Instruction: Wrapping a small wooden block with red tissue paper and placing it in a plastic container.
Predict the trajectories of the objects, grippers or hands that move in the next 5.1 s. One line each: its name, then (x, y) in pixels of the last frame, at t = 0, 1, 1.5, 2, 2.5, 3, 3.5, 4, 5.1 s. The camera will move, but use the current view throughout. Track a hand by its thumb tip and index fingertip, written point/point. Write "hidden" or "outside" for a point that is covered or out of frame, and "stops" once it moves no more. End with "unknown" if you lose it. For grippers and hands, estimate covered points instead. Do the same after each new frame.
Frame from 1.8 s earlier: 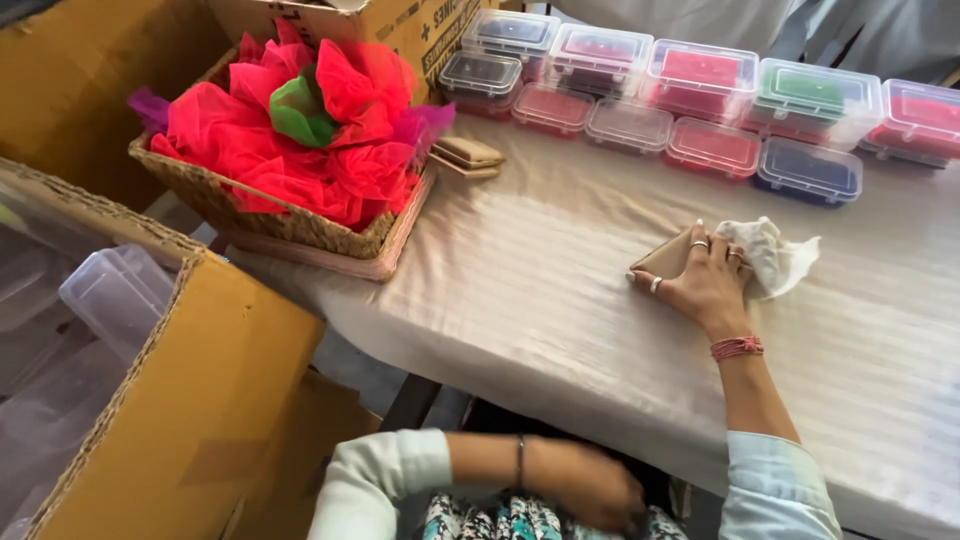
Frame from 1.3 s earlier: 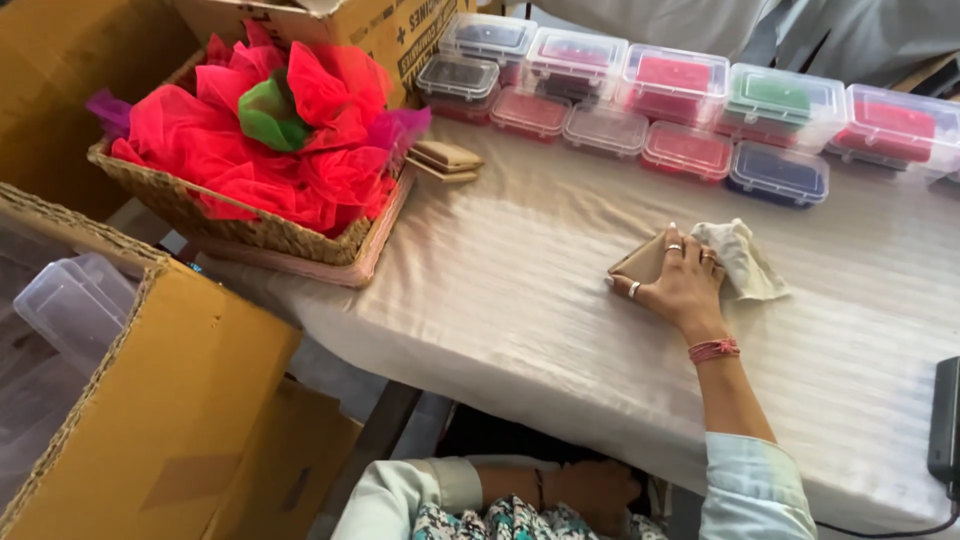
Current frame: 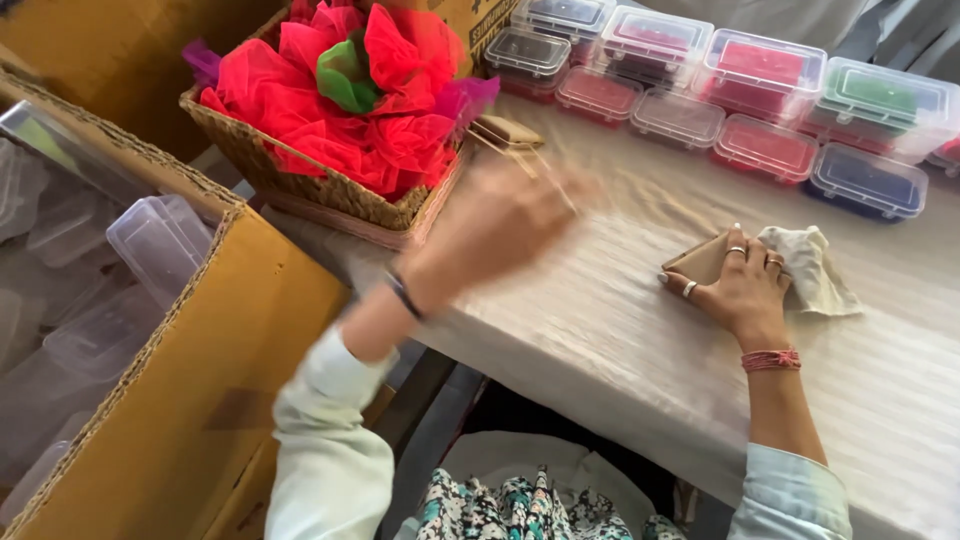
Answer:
small brown wooden block: (705, 266) (711, 263) (724, 272) stops
red mesh wrapping sheet: hidden (469, 41) (771, 213) (867, 225) (813, 214) (785, 212) (770, 207) (763, 215) (712, 212)
purple and red mesh bunch: (454, 110) (426, 109) (601, 204) (570, 214) (447, 168) (429, 160) (438, 158) (438, 172) (436, 173)
green mesh piece: (348, 75) (348, 75) (348, 75) (348, 75) (378, 99) (362, 71) (436, 65) stops
left hand: (575, 225)/(596, 192) (411, 11)/(393, 3) (739, 255)/(753, 228) (560, 218)/(574, 196) (438, 148)/(421, 134) (396, 122)/(396, 104) (433, 155)/(427, 127) (432, 164)/(422, 165) (685, 224)/(687, 235)
right hand: (667, 284)/(737, 229) (665, 285)/(739, 230) (713, 272)/(743, 236) (907, 254)/(895, 245) (814, 233)/(819, 226) (788, 231)/(788, 232) (767, 232)/(769, 240) (760, 241)/(767, 241) (778, 247)/(817, 222)

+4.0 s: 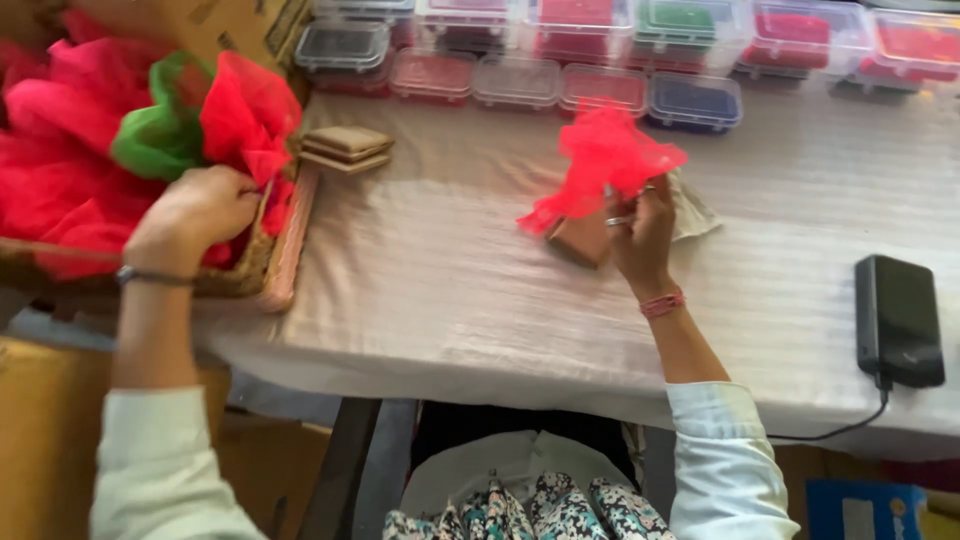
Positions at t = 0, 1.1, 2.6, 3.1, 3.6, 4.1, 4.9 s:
red mesh wrapping sheet: (605, 162) (563, 167) (571, 138) (554, 198) (551, 201) (527, 209) (509, 203)
left hand: (257, 197)/(247, 200) (542, 186)/(547, 195) (487, 163)/(511, 155) (471, 152)/(530, 161) (544, 202)/(543, 190) (511, 194)/(508, 202) (500, 168)/(449, 117)
right hand: (609, 188)/(615, 185) (625, 190)/(649, 155) (696, 180)/(681, 173) (644, 193)/(632, 232) (615, 200)/(629, 196) (584, 239)/(612, 188) (576, 265)/(601, 187)

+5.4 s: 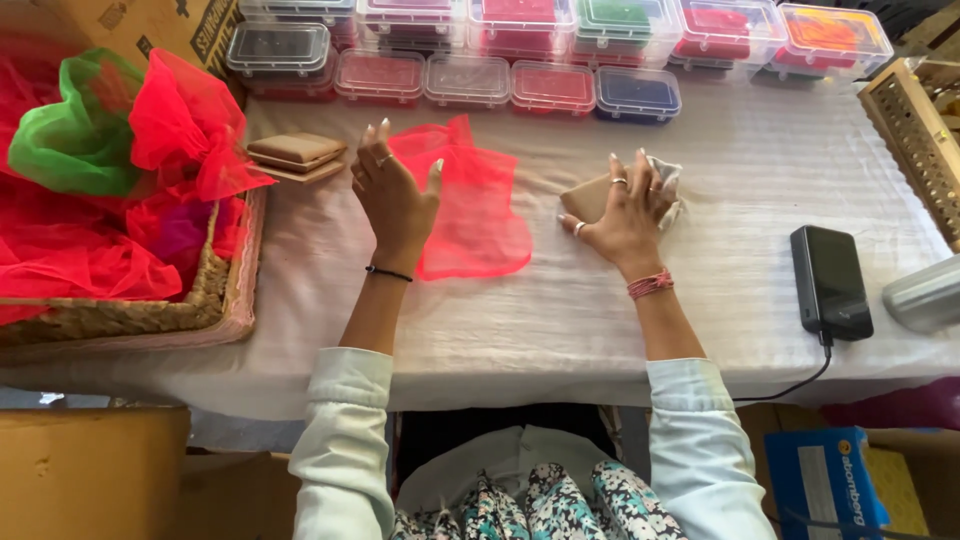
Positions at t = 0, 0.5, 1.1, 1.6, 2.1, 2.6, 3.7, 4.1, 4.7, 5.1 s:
small brown wooden block: (600, 202) (617, 195) (617, 195) (617, 195) (617, 195) (617, 195) (596, 205) (589, 206) (592, 204) (582, 164)
red mesh wrapping sheet: (465, 202) (457, 204) (472, 249) (487, 250) (491, 224) (477, 223) stops
left hand: (439, 163)/(380, 121) (439, 198)/(365, 157) (440, 241)/(390, 198) (462, 170)/(434, 149) (439, 147)/(432, 147) (410, 145)/(366, 120) (497, 211)/(471, 163) (511, 225)/(499, 184) (504, 224)/(485, 187) (463, 158)/(458, 147)
right hand: (565, 223)/(615, 157) (523, 267)/(512, 256) (541, 269)/(548, 258) (530, 164)/(535, 180) (580, 139)/(577, 135) (476, 228)/(476, 196) (607, 236)/(580, 176) (604, 234)/(568, 185) (606, 236)/(577, 184) (594, 175)/(577, 125)

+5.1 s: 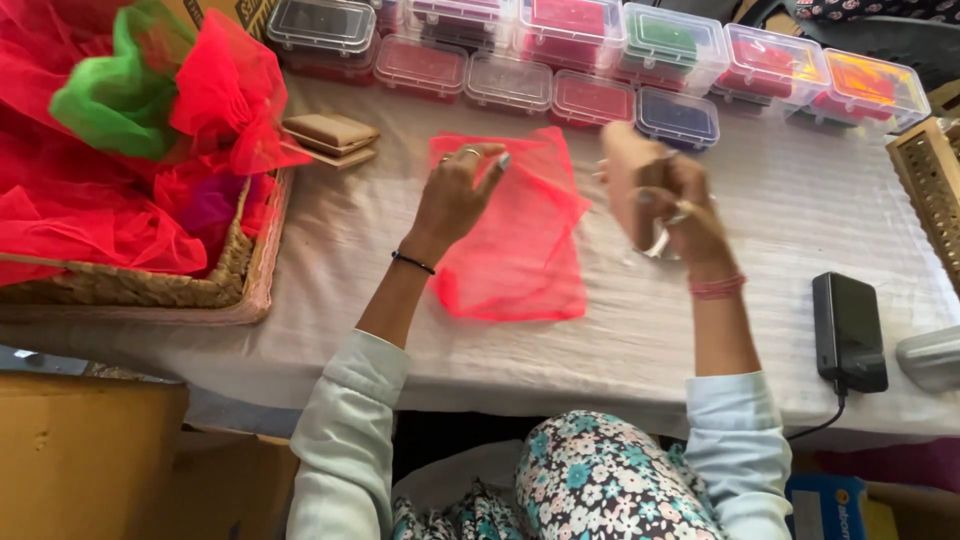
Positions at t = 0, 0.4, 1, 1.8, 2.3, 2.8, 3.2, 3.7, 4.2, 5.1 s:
small brown wooden block: (634, 183) (506, 232) (521, 237) (521, 237) (521, 237) (521, 237) (521, 237) (534, 233) (551, 260) (546, 255)
red mesh wrapping sheet: (510, 228) (510, 228) (510, 228) (513, 225) (515, 206) (503, 198) (505, 195) (515, 199) (554, 209) (552, 208)
left hand: (504, 161)/(498, 149) (466, 189)/(416, 157) (467, 172)/(438, 134) (475, 307)/(484, 295) (461, 246)/(460, 235) (445, 202)/(433, 216) (542, 257)/(536, 208) (544, 273)/(536, 208) (566, 301)/(572, 237) (548, 209)/(533, 166)
right hand: (642, 195)/(626, 142) (489, 270)/(483, 206) (521, 228)/(527, 185) (603, 319)/(603, 310) (582, 204)/(578, 205) (573, 191)/(577, 190) (566, 195)/(575, 195) (567, 185)/(577, 183) (654, 151)/(663, 141) (537, 292)/(553, 228)

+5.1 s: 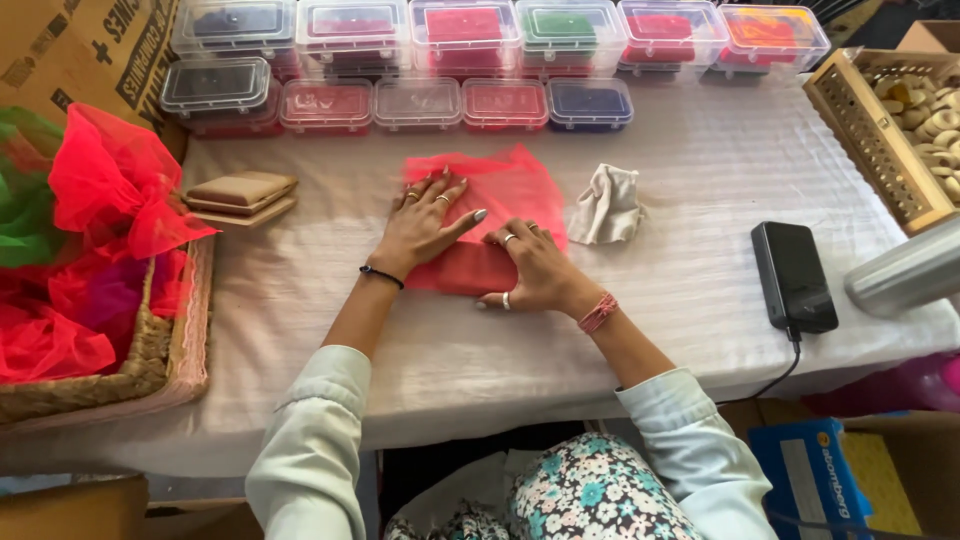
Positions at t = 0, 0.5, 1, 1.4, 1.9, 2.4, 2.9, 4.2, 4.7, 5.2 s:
red mesh wrapping sheet: (483, 219) (478, 221) (478, 221) (481, 218) (483, 222) (482, 219) (485, 220) (489, 226) (494, 216) (503, 225)
left hand: (480, 220)/(460, 180) (474, 98)/(433, 22) (451, 213)/(401, 167) (437, 206)/(424, 203) (432, 186)/(420, 184) (421, 186)/(406, 168) (428, 187)/(413, 170) (437, 182)/(402, 153) (403, 164)/(373, 134) (514, 294)/(501, 252)
right hand: (483, 305)/(487, 239) (480, 307)/(484, 242) (481, 309)/(484, 243) (483, 304)/(486, 241) (491, 307)/(490, 243) (484, 294)/(488, 244) (483, 293)/(489, 242) (528, 190)/(551, 171) (574, 153)/(570, 153) (574, 164)/(593, 148)

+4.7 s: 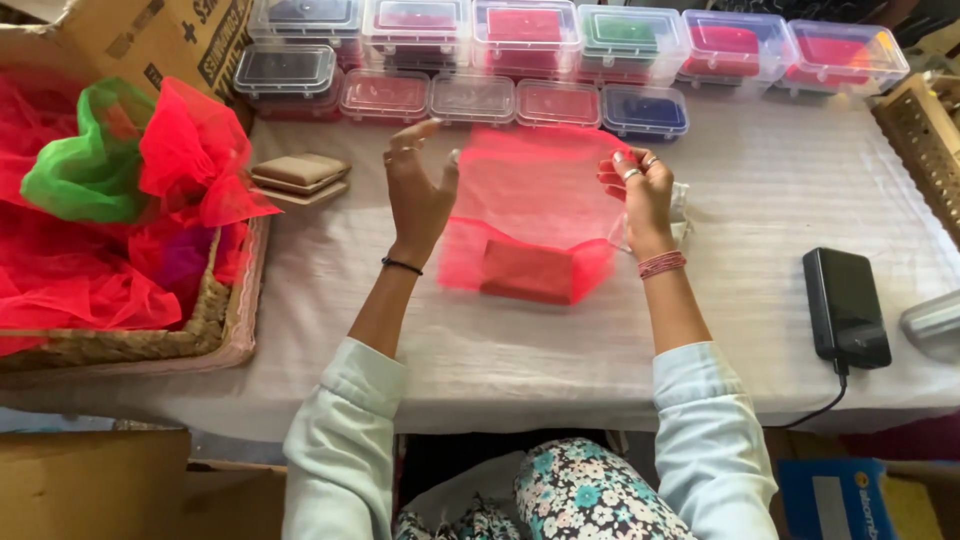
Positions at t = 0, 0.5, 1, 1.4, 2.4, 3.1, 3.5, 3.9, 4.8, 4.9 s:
red mesh wrapping sheet: (533, 213) (541, 223) (539, 226) (543, 230) (531, 223) (531, 222) (532, 226) (540, 216) stops
left hand: (449, 154)/(422, 122) (547, 293)/(537, 250) (535, 312)/(533, 245) (534, 307)/(532, 243) (485, 187)/(480, 180) (539, 297)/(536, 241) (544, 295)/(546, 240) (550, 297)/(554, 235) (545, 294)/(540, 229) (547, 296)/(541, 224)
right hand: (620, 155)/(616, 155) (619, 167)/(640, 152) (613, 169)/(626, 146) (541, 227)/(549, 234) (557, 202)/(576, 171) (579, 162)/(587, 163) (567, 170)/(575, 169) (625, 156)/(628, 149) (600, 238)/(603, 236) (616, 225)/(616, 225)

